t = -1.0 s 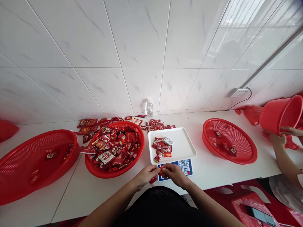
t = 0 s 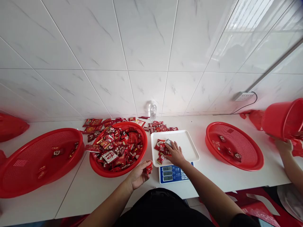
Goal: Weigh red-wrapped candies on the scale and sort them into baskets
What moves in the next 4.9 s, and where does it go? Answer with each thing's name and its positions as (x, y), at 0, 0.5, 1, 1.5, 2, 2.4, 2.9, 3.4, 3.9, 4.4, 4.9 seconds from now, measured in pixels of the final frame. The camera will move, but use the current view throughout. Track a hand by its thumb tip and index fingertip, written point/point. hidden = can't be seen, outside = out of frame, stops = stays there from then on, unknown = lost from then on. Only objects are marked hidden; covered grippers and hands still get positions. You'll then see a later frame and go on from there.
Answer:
small orange-red candy: (149, 168) (148, 168) (149, 168) (149, 168) (149, 170) (151, 154) (150, 160) (148, 166) (147, 172) (155, 179) (148, 186)
handful of silver and red candy packets: (169, 144) (172, 146) (172, 145) (163, 146) (168, 142) (173, 151) (169, 154) (179, 144) (210, 148) (239, 144) (239, 144)
bunch of red candy packets: (162, 150) (162, 150) (162, 150) (162, 150) (162, 150) (162, 150) (162, 150) (162, 150) (162, 150) (162, 150) (172, 138)
left hand: (150, 162)/(151, 162) (149, 163)/(150, 164) (150, 163)/(151, 163) (150, 162)/(151, 164) (150, 163)/(150, 165) (157, 155)/(156, 152) (158, 147)/(159, 145) (158, 152)/(158, 146) (152, 162)/(151, 160) (161, 167)/(159, 165) (153, 173)/(151, 172)
right hand: (165, 156)/(165, 144) (172, 148)/(171, 142) (157, 157)/(157, 143) (159, 151)/(158, 143) (166, 141)/(165, 139) (173, 151)/(169, 148) (168, 156)/(164, 152) (175, 142)/(175, 142) (214, 142)/(214, 142) (220, 139)/(222, 137) (158, 156)/(156, 146)

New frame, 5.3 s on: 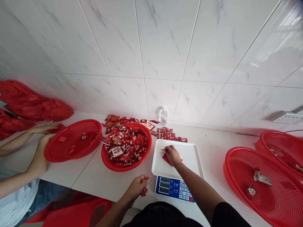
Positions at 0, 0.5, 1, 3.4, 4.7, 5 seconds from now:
small orange-red candy: (144, 190) (147, 189) (147, 194) (164, 177) (169, 153) (169, 153)
bunch of red candy packets: (168, 157) (168, 163) (168, 163) hidden (243, 183) (243, 183)
left hand: (150, 180)/(150, 177) (155, 180)/(155, 177) (154, 184)/(154, 181) (170, 175)/(167, 170) (142, 152)/(141, 152) (138, 151)/(138, 149)
right hand: (166, 150)/(164, 149) (176, 159)/(176, 158) (176, 164)/(177, 163) unknown

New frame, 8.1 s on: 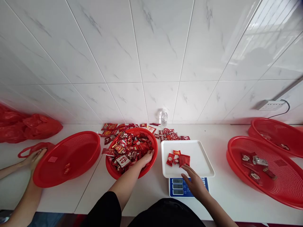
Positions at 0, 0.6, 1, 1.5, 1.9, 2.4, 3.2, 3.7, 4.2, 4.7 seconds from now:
red candy with round white logo: hidden hidden hidden hidden hidden hidden hidden (151, 147) (163, 151) hidden
left hand: (153, 150)/(152, 149) (153, 153)/(152, 152) (170, 147)/(169, 147) (177, 158)/(176, 154) (176, 167)/(177, 157) (150, 152)/(149, 147) (152, 147)/(150, 143) (154, 149)/(153, 146) (165, 151)/(166, 148) (174, 164)/(176, 155)
right hand: (183, 174)/(181, 167) (183, 175)/(180, 169) (186, 175)/(183, 169) (189, 175)/(187, 166) (184, 175)/(182, 165) (189, 179)/(186, 169) (185, 175)/(183, 167) (185, 174)/(183, 166) (186, 173)/(183, 165) (186, 171)/(183, 163)

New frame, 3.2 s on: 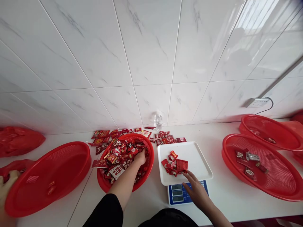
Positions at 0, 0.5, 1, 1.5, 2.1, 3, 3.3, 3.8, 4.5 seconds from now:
red candy with round white logo: hidden (148, 155) (161, 158) hidden hidden (159, 175) (156, 186) (153, 194) (170, 187)
left hand: (148, 154)/(146, 150) (151, 156)/(150, 153) (162, 158)/(163, 155) (173, 171)/(174, 161) (168, 172)/(170, 162) (160, 173)/(161, 173) (153, 185)/(155, 184) (151, 190)/(154, 186) (176, 191)/(176, 185)
right hand: (185, 183)/(182, 173) (185, 182)/(182, 172) (186, 180)/(182, 171) (185, 178)/(182, 169) (178, 176)/(176, 166) (180, 177)/(178, 165) (182, 174)/(178, 163) (170, 166)/(169, 155) (174, 191)/(173, 194)

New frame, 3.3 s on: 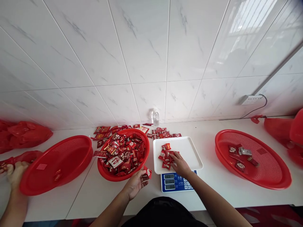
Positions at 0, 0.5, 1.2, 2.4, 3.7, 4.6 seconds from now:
handful of red-wrapped candies: (168, 158) (168, 158) (168, 158) (168, 156) (174, 152) (169, 159)
red candy with round white logo: (147, 173) (144, 178) (158, 172) (146, 177) (150, 180) (151, 182)
left hand: (145, 171)/(147, 171) (142, 174)/(145, 172) (163, 175)/(164, 171) (146, 167)/(149, 170) (150, 168)/(153, 173) (152, 170)/(155, 175)
right hand: (173, 164)/(170, 155) (162, 157)/(162, 148) (162, 175)/(162, 178) (168, 168)/(165, 157) (173, 149)/(172, 149) (168, 161)/(172, 155)

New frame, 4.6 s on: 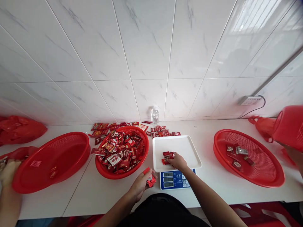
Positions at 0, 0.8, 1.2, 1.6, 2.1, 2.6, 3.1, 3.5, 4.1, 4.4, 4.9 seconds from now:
handful of red-wrapped candies: (168, 157) (162, 156) (164, 154) (171, 154) (169, 154) (175, 164) (216, 151) stops
red candy with round white logo: (151, 180) (151, 180) (151, 171) (154, 169) (158, 167) (162, 164) (160, 169) (164, 158) (165, 153) stops
left hand: (152, 169)/(154, 174) (152, 168)/(154, 173) (155, 165)/(157, 170) (164, 162)/(165, 160) (164, 159)/(163, 157) (168, 158)/(169, 158) (163, 160)/(163, 163) (169, 156)/(167, 156) (142, 156)/(142, 152) (140, 154)/(140, 147) (140, 154)/(141, 143)
right hand: (168, 159)/(172, 153) (162, 159)/(164, 150) (166, 157)/(167, 151) (171, 152)/(172, 150) (167, 156)/(168, 153) (173, 155)/(171, 157) (224, 147)/(218, 145) (222, 149)/(219, 148) (183, 167)/(178, 163) (180, 168)/(177, 165) (175, 162)/(173, 161)

